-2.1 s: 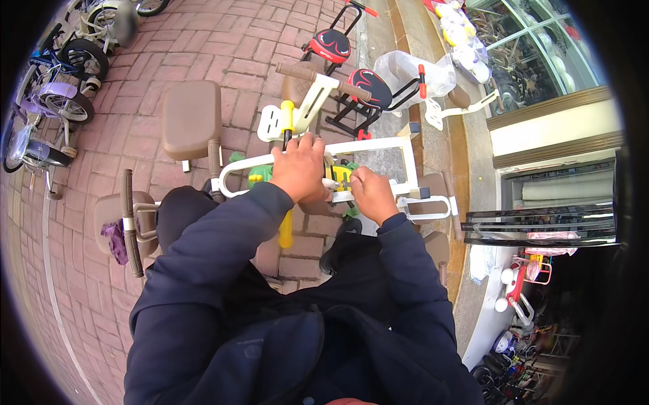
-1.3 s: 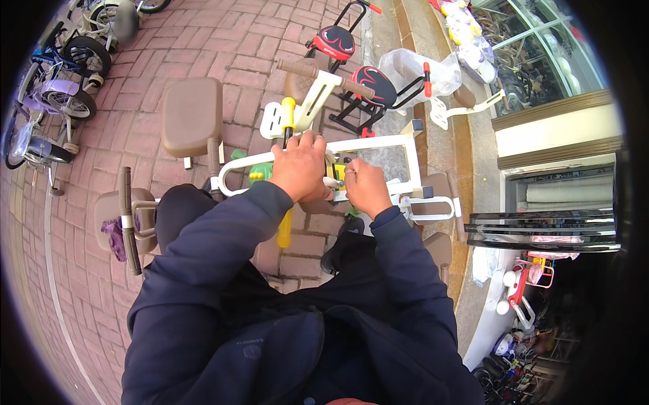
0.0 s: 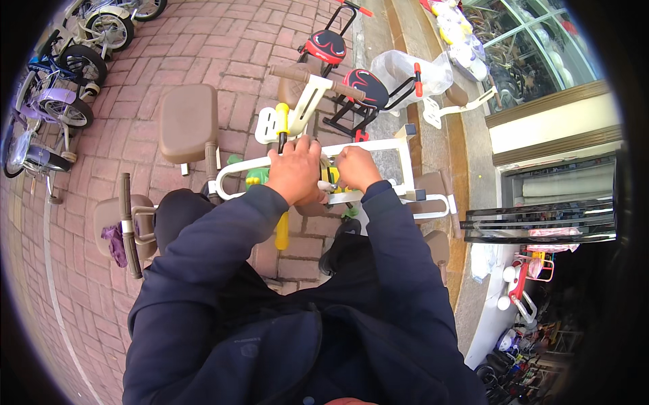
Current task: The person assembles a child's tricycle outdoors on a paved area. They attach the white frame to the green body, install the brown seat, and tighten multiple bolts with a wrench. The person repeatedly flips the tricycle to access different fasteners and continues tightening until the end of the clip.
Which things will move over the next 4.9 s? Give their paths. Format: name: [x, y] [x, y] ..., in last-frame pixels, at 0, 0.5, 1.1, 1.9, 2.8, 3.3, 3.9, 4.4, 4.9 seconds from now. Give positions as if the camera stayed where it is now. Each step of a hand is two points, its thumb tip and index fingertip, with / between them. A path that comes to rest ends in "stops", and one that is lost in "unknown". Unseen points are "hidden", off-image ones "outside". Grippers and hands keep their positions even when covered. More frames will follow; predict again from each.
small metal wrench: [332, 160] [339, 166] [333, 163] [337, 182] [335, 166] [339, 186] [335, 194] [329, 187] [333, 193]
right hand: [337, 161]/[339, 167] [348, 169]/[348, 169] [341, 159]/[341, 162] [345, 178]/[346, 178] [344, 153]/[345, 159] [346, 188]/[346, 184] [339, 200]/[338, 193] [332, 194]/[333, 191] [322, 216]/[325, 207]

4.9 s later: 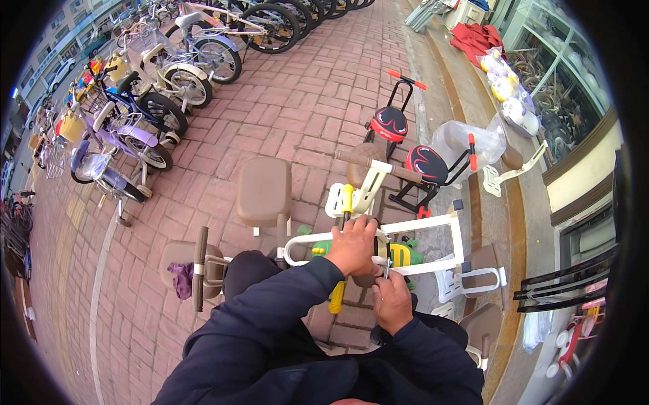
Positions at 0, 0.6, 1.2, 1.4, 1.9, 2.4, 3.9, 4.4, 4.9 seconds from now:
small metal wrench: [387, 268] [382, 265] [397, 236] [394, 234] [384, 241] hidden [390, 269] [390, 265] [386, 265]
left hand: [376, 271]/[372, 222] [372, 268]/[371, 224] [374, 272]/[371, 222] [375, 272]/[372, 222] [376, 267]/[372, 227] [376, 270]/[372, 224] [376, 266]/[383, 259] stops
right hand: [375, 288]/[379, 281] [382, 273]/[384, 266] [402, 228]/[401, 233] [403, 229]/[401, 230] [390, 244]/[390, 241] [386, 221]/[388, 222] [399, 261]/[397, 257] [395, 269]/[395, 261] [389, 273]/[389, 266]

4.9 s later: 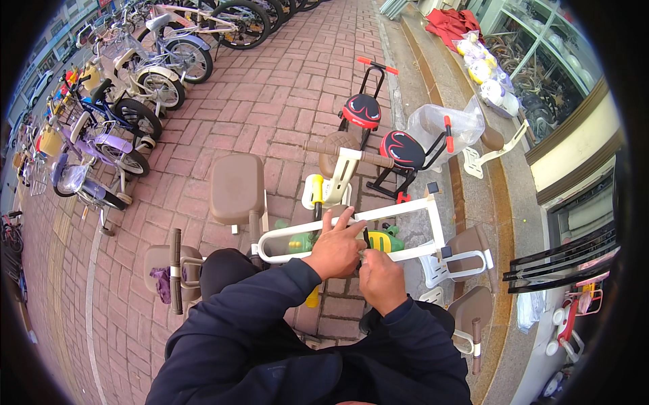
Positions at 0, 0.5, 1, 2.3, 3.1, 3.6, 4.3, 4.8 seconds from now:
small metal wrench: [362, 255] [363, 259] [362, 257] hidden [384, 244] [367, 255] [367, 253] [379, 259]
right hand: [366, 263]/[366, 255] [366, 266]/[367, 257] [359, 269]/[360, 261] [360, 259]/[361, 256] [393, 239]/[391, 242] [375, 247]/[376, 251] [371, 256]/[372, 257] [375, 261]/[373, 256]

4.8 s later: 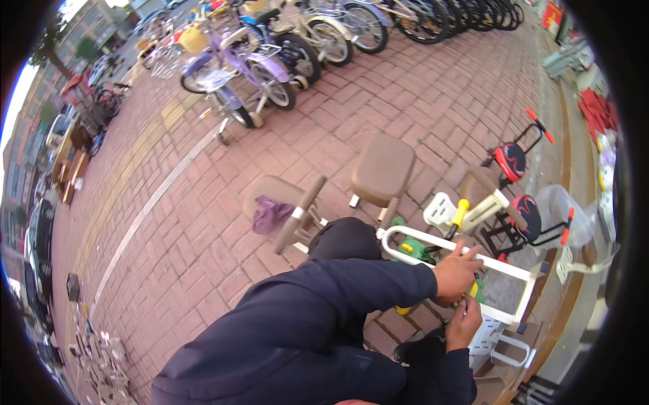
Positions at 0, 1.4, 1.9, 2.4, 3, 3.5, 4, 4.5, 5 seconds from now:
white-framed child seat with brown cushion: [467, 275] [465, 265] [464, 265] [461, 267] [466, 272] [463, 270] [462, 267] [462, 263] [467, 271]
small metal wrench: [465, 303] hidden hidden hidden [475, 268] [471, 266] [475, 264] hidden hidden
right hand: [462, 303]/[462, 297] [448, 282]/[448, 284] [447, 280]/[445, 282] [453, 284]/[452, 286] [479, 272]/[476, 271] [466, 280]/[472, 274] [466, 279]/[469, 272] [468, 262]/[471, 264] [464, 304]/[456, 307]

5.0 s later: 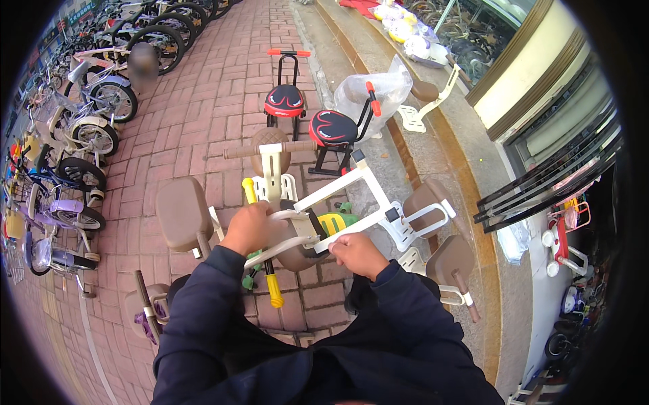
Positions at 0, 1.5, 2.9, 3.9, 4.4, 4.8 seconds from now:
white-framed child seat with brown cushion: [304, 223] [402, 172] [256, 192] [258, 187] [260, 186] [263, 185]
small metal wrench: hidden [423, 138] [326, 202] [308, 220] [299, 229] [302, 231]
left hand: [283, 224]/[268, 216] [285, 261]/[239, 167] [267, 211]/[265, 202] [271, 210]/[269, 201] [280, 212]/[281, 202] [280, 212]/[280, 201]
right hand: [330, 245]/[330, 252] [441, 129]/[427, 135] [333, 180]/[325, 171] [315, 197]/[313, 201] [322, 223]/[326, 217] [322, 229]/[320, 226]

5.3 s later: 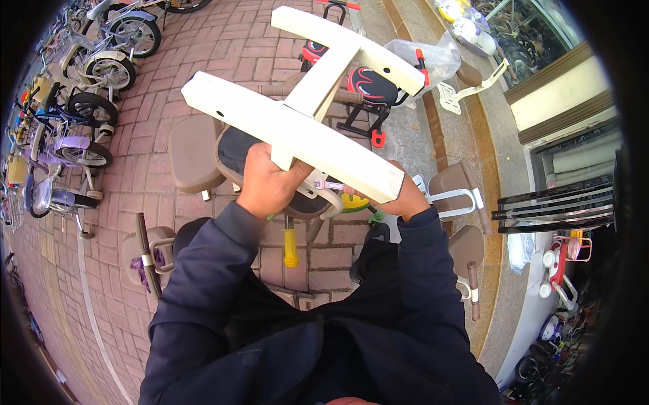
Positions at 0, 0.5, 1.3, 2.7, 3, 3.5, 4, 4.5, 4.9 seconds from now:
white-framed child seat with brown cushion: [302, 129] [296, 130] [295, 128] [287, 133] [283, 129] [277, 130] [289, 130] [285, 131] [292, 127]
small metal wrench: [333, 185] [328, 192] hidden [340, 160] hidden hidden hidden hidden [343, 187]
left hand: [316, 157]/[315, 146] [306, 158]/[307, 147] [307, 159]/[308, 149] [297, 156]/[300, 155] [287, 152]/[293, 156] [282, 157]/[285, 154] [295, 158]/[300, 147] [291, 156]/[298, 145] [305, 153]/[300, 147]
right hand: [355, 187]/[355, 182] [346, 199]/[340, 206] [357, 174]/[356, 190] [348, 165]/[353, 184] [335, 168]/[331, 187] [334, 193]/[341, 207] [336, 176]/[349, 176] [332, 188]/[347, 196] [337, 191]/[356, 201]

